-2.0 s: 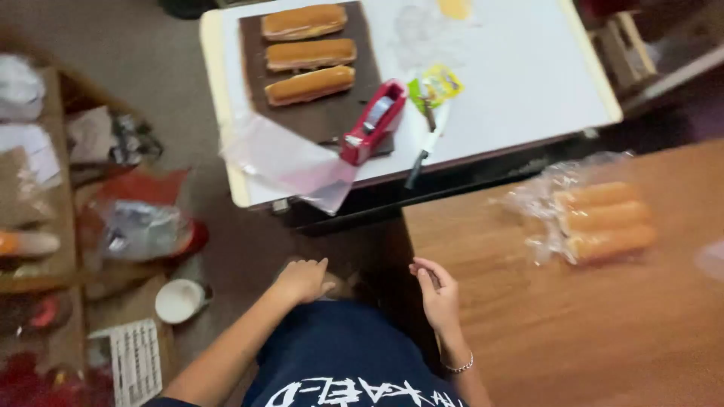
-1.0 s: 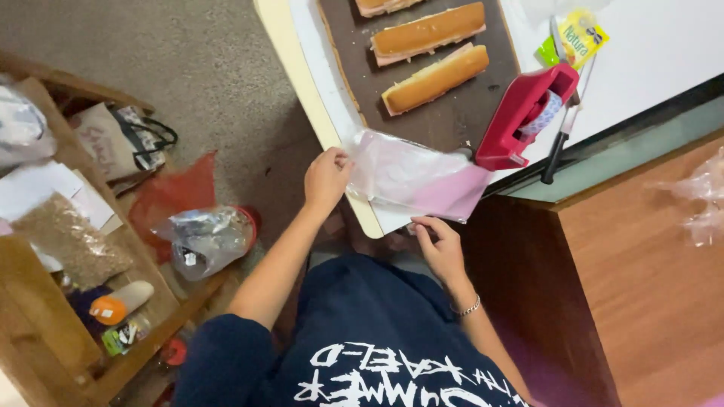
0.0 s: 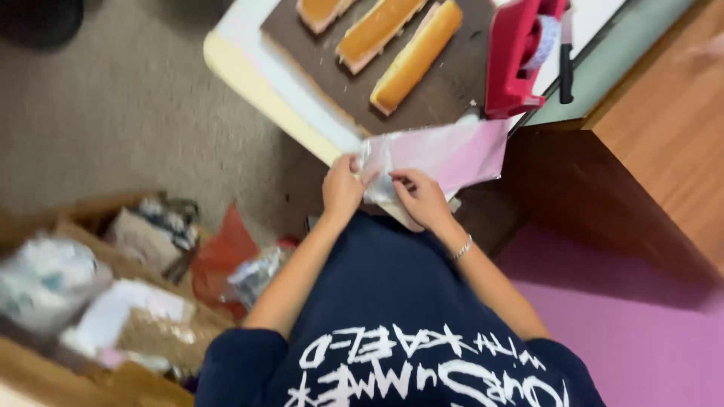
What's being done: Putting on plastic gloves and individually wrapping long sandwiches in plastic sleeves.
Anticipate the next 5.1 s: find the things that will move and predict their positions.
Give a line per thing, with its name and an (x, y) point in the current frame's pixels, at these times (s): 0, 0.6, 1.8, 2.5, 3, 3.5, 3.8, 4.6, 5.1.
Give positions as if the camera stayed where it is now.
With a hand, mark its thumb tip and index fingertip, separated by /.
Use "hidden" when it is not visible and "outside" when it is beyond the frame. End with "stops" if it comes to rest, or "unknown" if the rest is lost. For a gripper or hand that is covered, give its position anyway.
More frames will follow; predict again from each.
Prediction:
clear plastic sleeve: hidden hidden hidden hidden hidden (340, 184) (313, 170) (266, 214) (301, 250)
left hand: (376, 171)/(354, 159) (371, 168)/(359, 168) (352, 171)/(353, 171) (348, 166)/(349, 161) (333, 164)/(336, 166) (330, 166)/(336, 165) (291, 146)/(297, 146) (247, 183)/(259, 186) (301, 235)/(310, 231)
right hand: (396, 183)/(391, 174) (412, 193)/(411, 183) (395, 192)/(395, 181) (358, 195)/(362, 176) (330, 212)/(336, 162) (362, 169)/(377, 143) (363, 168)/(377, 144) (336, 157)/(319, 146) (308, 251)/(288, 253)

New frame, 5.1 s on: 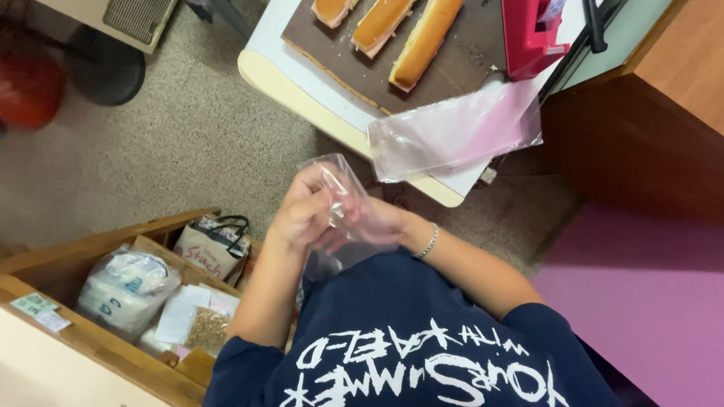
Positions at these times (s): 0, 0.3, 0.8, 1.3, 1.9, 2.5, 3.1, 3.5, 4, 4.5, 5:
clear plastic sleeve: (337, 215) (357, 207) (300, 163) (339, 68) (233, 17) (267, 58) (225, 25) (218, 4) (242, 4) outside outside
left hand: (333, 193)/(343, 193) (353, 197)/(359, 194) (260, 152)/(274, 156) (253, 37)/(257, 42) (242, 13)/(225, 33) (276, 35)/(260, 30) outside outside outside outside outside
right hand: (345, 219)/(326, 223) (358, 207)/(349, 204) (321, 124)/(326, 100) (437, 88)/(450, 76) (227, 26)/(235, 18) (278, 40)/(276, 30) (234, 9)/(232, 5) outside (241, 13)/(255, 4) outside (220, 6)/outside

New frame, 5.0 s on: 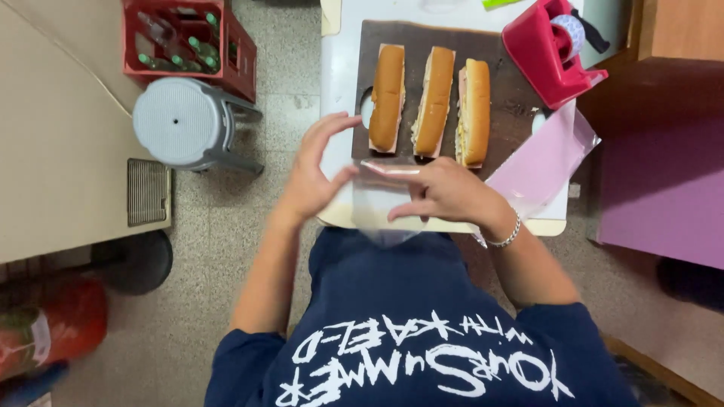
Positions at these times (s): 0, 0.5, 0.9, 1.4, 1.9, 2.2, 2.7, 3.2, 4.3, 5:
clear plastic sleeve: (385, 203) (363, 218) (372, 188) (375, 198) (380, 198) (376, 211) (368, 223) (356, 222) (361, 172) (396, 148)
left hand: (360, 174)/(356, 121) (369, 200)/(369, 197) (364, 165)/(359, 157) (371, 179)/(372, 171) (374, 183)/(372, 178) (376, 190)/(375, 186) (375, 198)/(378, 190) (374, 205)/(372, 186) (282, 189)/(277, 170) (315, 177)/(315, 166)
right hand: (385, 217)/(367, 167) (403, 201)/(391, 175) (394, 182)/(397, 168) (396, 178)/(393, 171) (416, 180)/(396, 181) (414, 187)/(389, 187) (385, 217)/(375, 195) (383, 223)/(369, 169) (445, 198)/(435, 122) (465, 182)/(470, 102)

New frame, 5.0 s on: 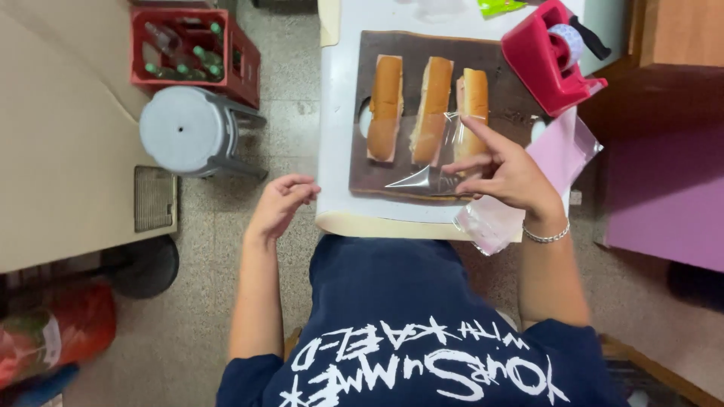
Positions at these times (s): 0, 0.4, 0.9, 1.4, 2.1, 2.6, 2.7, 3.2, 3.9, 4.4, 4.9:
clear plastic sleeve: (390, 161) (390, 154) (391, 168) (359, 184) (296, 172) (288, 177) (288, 185) (363, 161) (383, 188) (407, 212) (342, 229)
left hand: (311, 189)/(312, 178) (298, 186)/(299, 168) (292, 162)/(305, 161) (337, 169)/(333, 162) (290, 181)/(292, 177) (265, 193)/(276, 199) (269, 188)/(280, 190) (378, 152)/(371, 130) (384, 171)/(387, 168) (411, 199)/(409, 196) (345, 208)/(343, 198)
right hand: (459, 195)/(463, 115) (459, 187)/(468, 111) (461, 199)/(458, 123) (402, 203)/(397, 134) (401, 51)/(404, 42) outside outside (495, 66)/(471, 24) (426, 67)/(383, 69) (424, 68)/(399, 42) (481, 121)/(483, 119)

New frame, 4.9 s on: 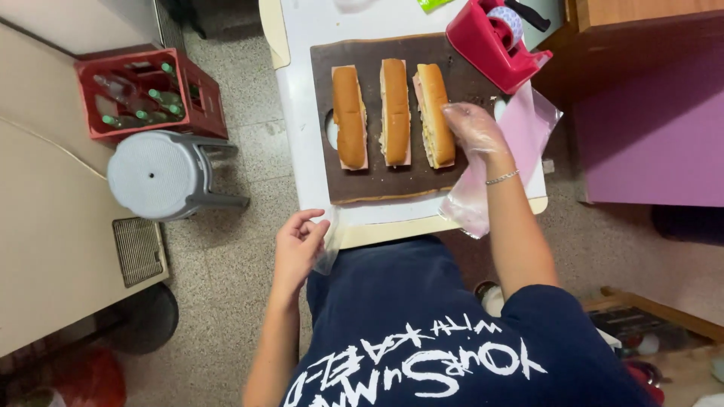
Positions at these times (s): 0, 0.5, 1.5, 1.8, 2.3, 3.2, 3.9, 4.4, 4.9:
clear plastic sleeve: (327, 243) (324, 240) (315, 199) (332, 190) (356, 198) (359, 210) (353, 211) (340, 213) (343, 203)
long ham and cheese sandwich: (434, 115) (425, 117) (441, 113) (448, 156) (420, 212) (419, 221) (433, 227) (414, 224) (419, 219)
left hand: (325, 223)/(322, 213) (322, 223)/(320, 213) (319, 211)/(307, 211) (346, 215)/(342, 188) (371, 223)/(365, 194) (369, 227)/(363, 198) (379, 233)/(381, 197) (376, 233)/(382, 195) (381, 238)/(389, 193)
right hand: (440, 110)/(441, 108) (416, 115)/(423, 118) (451, 101)/(447, 98) (453, 138)/(429, 144) (442, 196)/(389, 204) (437, 214)/(395, 209) (422, 231)/(399, 205) (420, 244)/(385, 203) (409, 227)/(394, 200)

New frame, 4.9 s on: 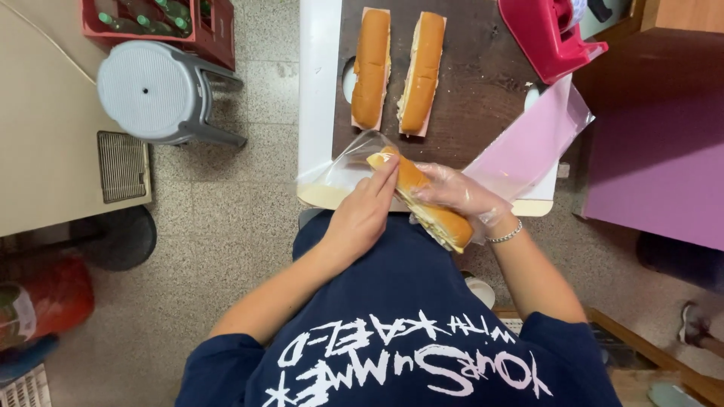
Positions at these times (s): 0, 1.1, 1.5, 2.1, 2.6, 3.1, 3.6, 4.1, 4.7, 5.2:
clear plastic sleeve: (345, 165) (340, 168) (355, 173) (370, 190) (377, 186) (379, 189) (383, 191) (410, 173) (395, 178) (383, 188)
long ham and cheese sandwich: (421, 199) (417, 200) (411, 155) (408, 160) (403, 149) (394, 145) (399, 154) (454, 109) (426, 122) (400, 147)
left hand: (376, 209)/(396, 164) (378, 167)/(391, 149) (380, 180)/(380, 137) (399, 206)/(389, 151) (390, 214)/(379, 152) (395, 204)/(385, 158) (396, 201)/(383, 167) (370, 226)/(374, 215) (375, 224)/(353, 148) (401, 186)/(387, 148)
right hand: (408, 205)/(398, 174) (395, 183)/(387, 179) (461, 103)/(404, 143) (387, 194)/(386, 136) (383, 178)/(387, 118) (377, 146)/(390, 87) (387, 166)/(393, 98) (491, 53)/(493, 21) (441, 91)/(458, 31) (389, 140)/(397, 72)

